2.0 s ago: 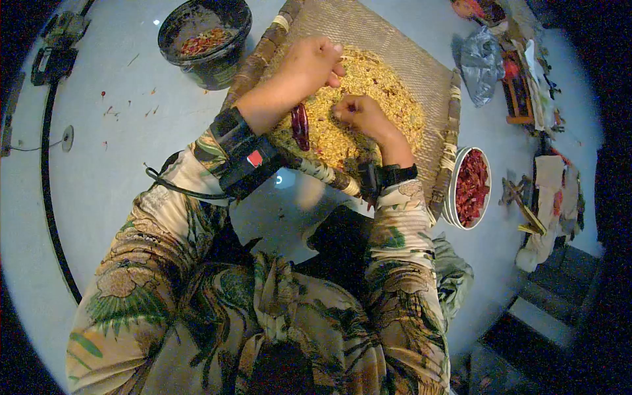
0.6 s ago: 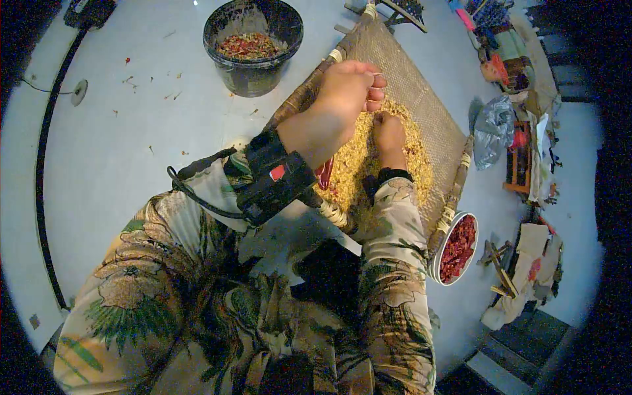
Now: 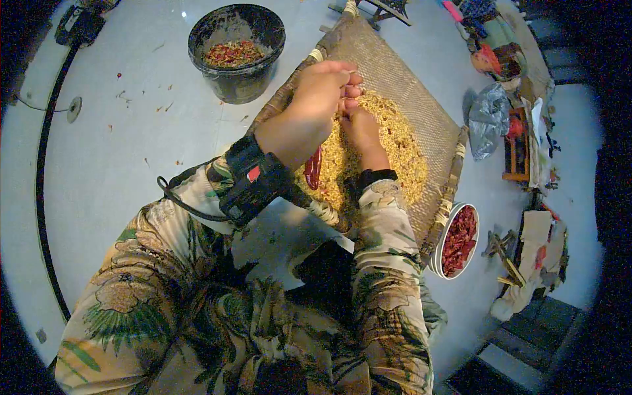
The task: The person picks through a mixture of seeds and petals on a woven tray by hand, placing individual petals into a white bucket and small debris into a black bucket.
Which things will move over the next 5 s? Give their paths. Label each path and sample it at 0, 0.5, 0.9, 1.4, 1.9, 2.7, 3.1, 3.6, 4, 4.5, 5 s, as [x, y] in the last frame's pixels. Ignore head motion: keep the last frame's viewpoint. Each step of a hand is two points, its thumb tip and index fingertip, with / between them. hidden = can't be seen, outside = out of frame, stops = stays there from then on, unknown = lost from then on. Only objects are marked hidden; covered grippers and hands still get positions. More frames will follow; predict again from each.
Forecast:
small bunch of thin pale stems: [354, 73] [355, 72] [352, 76] [351, 72] [365, 100] hidden hidden hidden hidden hidden hidden
left hand: [350, 72]/[353, 69] [350, 71]/[353, 69] [346, 75]/[349, 74] [343, 73]/[350, 70] [361, 101]/[367, 98] [374, 143]/[376, 155] [372, 132]/[372, 146] [366, 130]/[367, 123] [365, 112]/[371, 114] [367, 123]/[372, 120] [371, 134]/[378, 121]
right hand: [342, 119]/[345, 114] [366, 120]/[370, 124] [352, 118]/[355, 116] [344, 111]/[349, 114] [391, 128]/[388, 131] [394, 155]/[392, 152] [402, 154]/[397, 155] [349, 170]/[351, 167] [339, 169]/[344, 165] [379, 174]/[378, 176] [351, 206]/[347, 205]

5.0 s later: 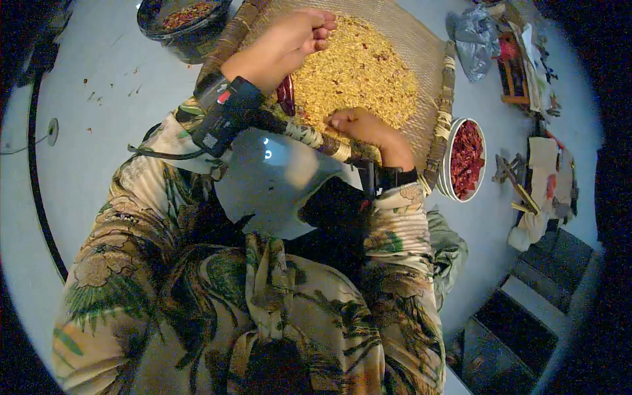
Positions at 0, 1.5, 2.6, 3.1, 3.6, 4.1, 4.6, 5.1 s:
small bunch of thin pale stems: hidden hidden hidden [356, 77] [348, 57] [344, 53] [345, 48] [346, 46]
left hand: [327, 31]/[334, 20] [335, 51]/[343, 33] [352, 48]/[355, 57] [351, 48]/[356, 73] [344, 37]/[352, 56] [345, 48]/[351, 53] [344, 38]/[351, 47] [344, 29]/[351, 44]
right hand: [334, 125]/[331, 126] [371, 113]/[372, 111] [368, 93]/[371, 96] [377, 79]/[373, 78] [356, 141]/[354, 137] [373, 122]/[367, 117] [337, 123]/[333, 118] [358, 89]/[364, 83]

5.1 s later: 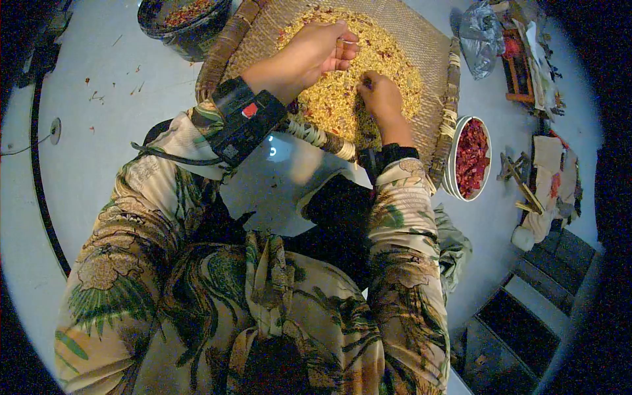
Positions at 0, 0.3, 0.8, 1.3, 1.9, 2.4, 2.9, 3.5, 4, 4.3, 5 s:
small bunch of thin pale stems: [350, 42] [348, 39] [351, 45] [358, 69] [351, 54] [345, 48] hidden hidden hidden hidden hidden
single pale chili stem: hidden [376, 83] [380, 78] [371, 68] hidden hidden hidden hidden hidden hidden hidden
left hand: [347, 25]/[354, 40] [348, 25]/[355, 38] [348, 27]/[356, 42] [368, 53]/[368, 69] [354, 41]/[354, 50] [351, 36]/[350, 41] [352, 41]/[350, 48] [351, 40]/[348, 46] [352, 39]/[349, 45] [355, 47]/[353, 55] [356, 54]/[357, 60]
right hand: [362, 86]/[368, 80] [381, 74]/[379, 79] [388, 70]/[388, 73] [386, 56]/[380, 60] [365, 85]/[369, 86] [350, 84]/[358, 86] [377, 72]/[372, 71] [357, 91]/[363, 91] [368, 76]/[368, 80] [373, 66]/[371, 68] [358, 65]/[359, 69]

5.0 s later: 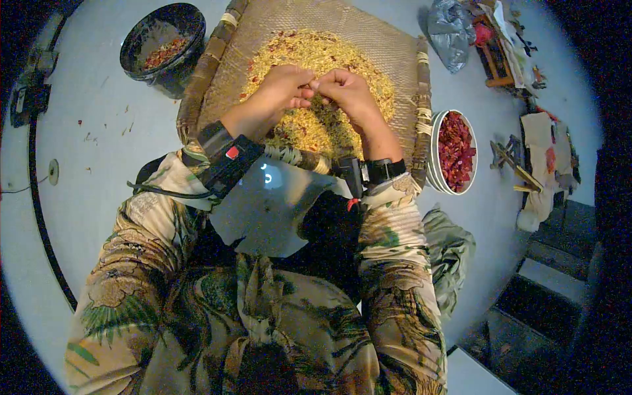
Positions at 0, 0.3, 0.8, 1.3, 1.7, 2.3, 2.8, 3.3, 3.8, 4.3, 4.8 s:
small bunch of thin pale stems: hidden hidden [281, 58] [233, 45] hidden hidden hidden hidden hidden hidden hidden
left hand: [312, 74]/[314, 79] [304, 67]/[307, 73] [264, 33]/[292, 53] [236, 32]/[240, 34] [143, 20]/[158, 30] [229, 30]/[238, 29] [280, 57]/[287, 60] [299, 65]/[306, 69] [320, 86]/[325, 93] [321, 87]/[326, 97] [316, 84]/[322, 93]
right hand: [316, 84]/[320, 87] [329, 87]/[332, 92] [330, 84]/[331, 93] [331, 79]/[331, 86] [335, 75]/[339, 85] [402, 87]/[400, 93] [382, 90]/[383, 88] [384, 91]/[383, 91] [370, 87]/[367, 81] [350, 92]/[348, 88] [368, 104]/[366, 104]

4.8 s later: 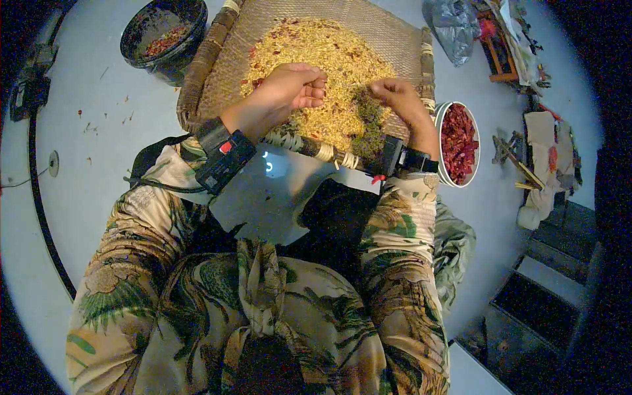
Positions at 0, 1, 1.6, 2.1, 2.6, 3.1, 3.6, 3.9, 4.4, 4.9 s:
left hand: [319, 69]/[325, 78] [318, 65]/[321, 76] [318, 66]/[322, 77] [314, 63]/[320, 74] [315, 63]/[319, 74] [316, 65]/[319, 74] [317, 66]/[321, 76] [317, 66]/[321, 76] [315, 67]/[322, 77] [301, 57]/[309, 72]
right hand: [372, 92]/[370, 91] [371, 108]/[371, 112] [351, 90]/[345, 88] [342, 95]/[345, 95] [332, 91]/[340, 89] [338, 87]/[342, 88] [341, 75]/[342, 72] [342, 73]/[339, 67] [344, 73]/[345, 68] [341, 82]/[341, 84]

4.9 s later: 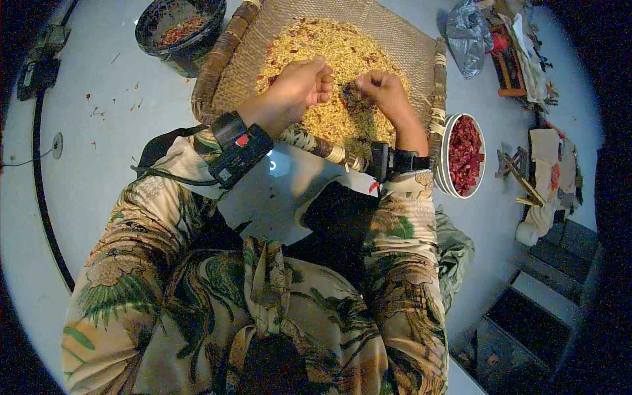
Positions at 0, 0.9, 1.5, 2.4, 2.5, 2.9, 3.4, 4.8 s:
long dried red chili pepper: [273, 81] [273, 81] [273, 81] [273, 81] [273, 81] [277, 106] [279, 108] [436, 85]
left hand: [321, 57]/[328, 73] [304, 37]/[313, 44] [306, 60]/[310, 41] [275, 15]/[287, 20] [274, 13]/[285, 19] [292, 28]/[292, 15] [291, 15]/[297, 22] [294, 28]/[300, 35]
right hand: [357, 85]/[358, 88] [328, 126]/[322, 124] [328, 92]/[324, 83] [304, 102]/[301, 99] [291, 104]/[286, 98] [280, 112]/[270, 99] [277, 108]/[282, 106] [435, 86]/[431, 86]

